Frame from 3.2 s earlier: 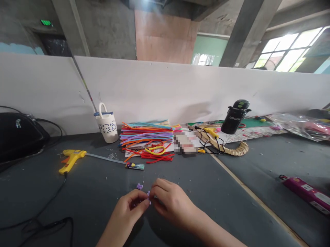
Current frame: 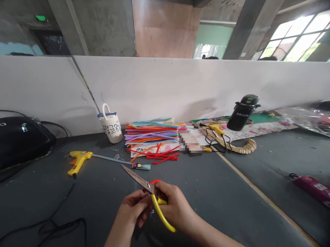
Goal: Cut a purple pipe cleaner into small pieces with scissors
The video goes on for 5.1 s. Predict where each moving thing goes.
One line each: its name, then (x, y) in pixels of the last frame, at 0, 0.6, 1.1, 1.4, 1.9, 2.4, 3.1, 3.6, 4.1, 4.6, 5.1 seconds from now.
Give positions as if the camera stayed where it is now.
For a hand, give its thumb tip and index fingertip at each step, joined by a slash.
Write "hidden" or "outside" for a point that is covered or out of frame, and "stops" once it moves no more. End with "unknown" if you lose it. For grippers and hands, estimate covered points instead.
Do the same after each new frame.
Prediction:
scissors with red and yellow handles: (153, 192) (155, 209) (154, 215) (154, 214) (154, 215) (156, 215) (170, 183) (172, 183) (169, 178) (175, 179) (175, 179)
small purple pipe cleaner piece: hidden (133, 196) (136, 197) (133, 197) (136, 196) (136, 194) (152, 197) (155, 201) (138, 198) (145, 194) (149, 197)
left hand: (154, 196)/(152, 202) (132, 192)/(133, 198) (131, 196)/(133, 200) (134, 195)/(135, 201) (136, 196)/(136, 198) (136, 196)/(136, 201) (151, 194)/(151, 206) (158, 203)/(154, 196) (142, 199)/(137, 202) (145, 195)/(145, 195) (149, 199)/(145, 196)
right hand: (154, 205)/(156, 204) (148, 241)/(156, 221) outside/(152, 234) outside/(157, 225) (142, 246)/(154, 229) (145, 238)/(158, 227) (157, 201)/(157, 199) (156, 196)/(159, 203) (174, 187)/(171, 182) (187, 184)/(178, 177) (181, 182)/(178, 179)

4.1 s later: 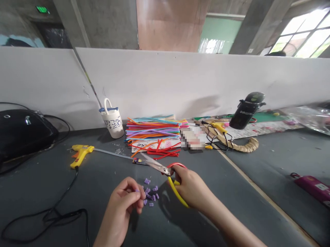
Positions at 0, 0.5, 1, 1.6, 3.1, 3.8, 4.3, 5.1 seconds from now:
scissors with red and yellow handles: (170, 174) (176, 175) (175, 175) (177, 176) (177, 176) (176, 177) (176, 174) (175, 173)
lighter with red button: (140, 162) (140, 162) (140, 162) (140, 162) (166, 178) (180, 179) (181, 174) (169, 187)
small purple pipe cleaner piece: (138, 191) (145, 188) (149, 191) (155, 199) (145, 186) (153, 192) (152, 190) (157, 195)
left hand: (142, 192)/(138, 195) (145, 189)/(145, 188) (149, 193)/(145, 190) (158, 199)/(154, 197) (146, 185)/(146, 193) (153, 192)/(154, 199) (154, 190)/(153, 196) (159, 195)/(159, 199)
right hand: (174, 183)/(171, 178) (187, 180)/(178, 173) (181, 178)/(178, 175) (154, 194)/(155, 197) (167, 185)/(165, 178) (178, 183)/(174, 175) (186, 180)/(177, 172) (157, 193)/(159, 195)

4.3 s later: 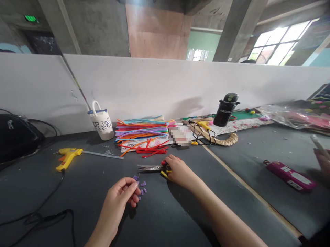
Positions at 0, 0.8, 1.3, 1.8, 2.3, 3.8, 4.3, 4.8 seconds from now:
lighter with red button: (168, 168) (152, 176) (152, 177) (153, 185) (155, 179) (153, 186) (153, 187) (157, 174)
left hand: (139, 182)/(139, 188) (144, 186)/(144, 191) (142, 186)/(143, 190) (138, 183)/(138, 191) (142, 187)/(143, 194) (141, 184)/(140, 194) (140, 184)/(140, 194) (142, 185)/(142, 196)
right hand: (173, 174)/(164, 167) (142, 184)/(144, 186) (142, 183)/(144, 186) (149, 168)/(149, 189) (142, 184)/(145, 189) (148, 171)/(152, 194) (148, 172)/(152, 195) (145, 178)/(146, 182)

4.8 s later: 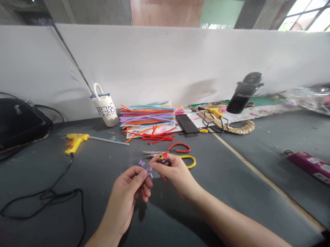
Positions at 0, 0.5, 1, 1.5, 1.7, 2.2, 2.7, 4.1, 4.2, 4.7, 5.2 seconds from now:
lighter with red button: (164, 160) (163, 165) (161, 161) (161, 170) (161, 171) (161, 172) (161, 171) (164, 160) (165, 161) (164, 160) (164, 166)
right hand: (151, 164)/(152, 167) (150, 168)/(150, 170) (153, 162)/(153, 170) (157, 155)/(162, 178) (157, 156)/(162, 179) (157, 158)/(161, 180) (157, 159)/(161, 180) (151, 167)/(151, 169) (150, 166)/(151, 170) (151, 166)/(150, 167) (152, 171)/(153, 174)

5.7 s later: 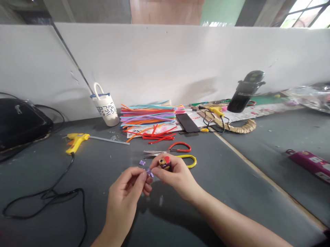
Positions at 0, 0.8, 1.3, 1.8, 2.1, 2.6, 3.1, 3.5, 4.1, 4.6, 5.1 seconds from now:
lighter with red button: (165, 163) (160, 164) (158, 161) (161, 158) (160, 161) (160, 163) (160, 159) (159, 160) (161, 159) (154, 169) (154, 181)
small purple pipe cleaner piece: (148, 172) (148, 169) (131, 161) (133, 160) (129, 163) (133, 161) (131, 162) (130, 163) (126, 166) stops
left hand: (147, 173)/(149, 177) (147, 170)/(149, 176) (129, 164)/(132, 168) (130, 164)/(137, 163) (131, 165)/(132, 168) (132, 162)/(133, 162) (130, 166)/(131, 168) (129, 164)/(130, 166) (122, 162)/(125, 161) (133, 165)/(137, 166) (145, 168)/(143, 175)
right hand: (153, 169)/(153, 171) (151, 167)/(151, 170) (159, 163)/(156, 166) (162, 160)/(159, 163) (162, 163)/(157, 165) (161, 164)/(156, 165) (162, 165)/(155, 162) (163, 165)/(155, 163) (164, 164)/(159, 164) (158, 169)/(152, 170) (150, 174)/(145, 175)

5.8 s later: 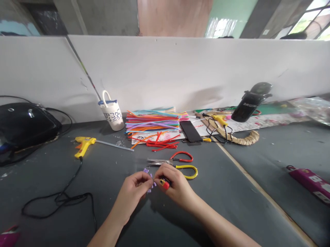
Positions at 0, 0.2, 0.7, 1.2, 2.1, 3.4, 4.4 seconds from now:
lighter with red button: (165, 183) (165, 172) (160, 179) (163, 179) (164, 174) (161, 181) (160, 183)
small purple pipe cleaner piece: (154, 181) (151, 175) (148, 178) (152, 183) stops
left hand: (153, 180)/(152, 186) (153, 175)/(151, 181) (146, 177)/(145, 183) (151, 184)/(151, 188) (150, 181)/(149, 185) stops
right hand: (158, 180)/(157, 185) (161, 182)/(159, 172) (158, 169)/(160, 186) (153, 183)/(155, 185) (164, 165)/(160, 182) (158, 167)/(160, 186) (156, 170)/(159, 189)

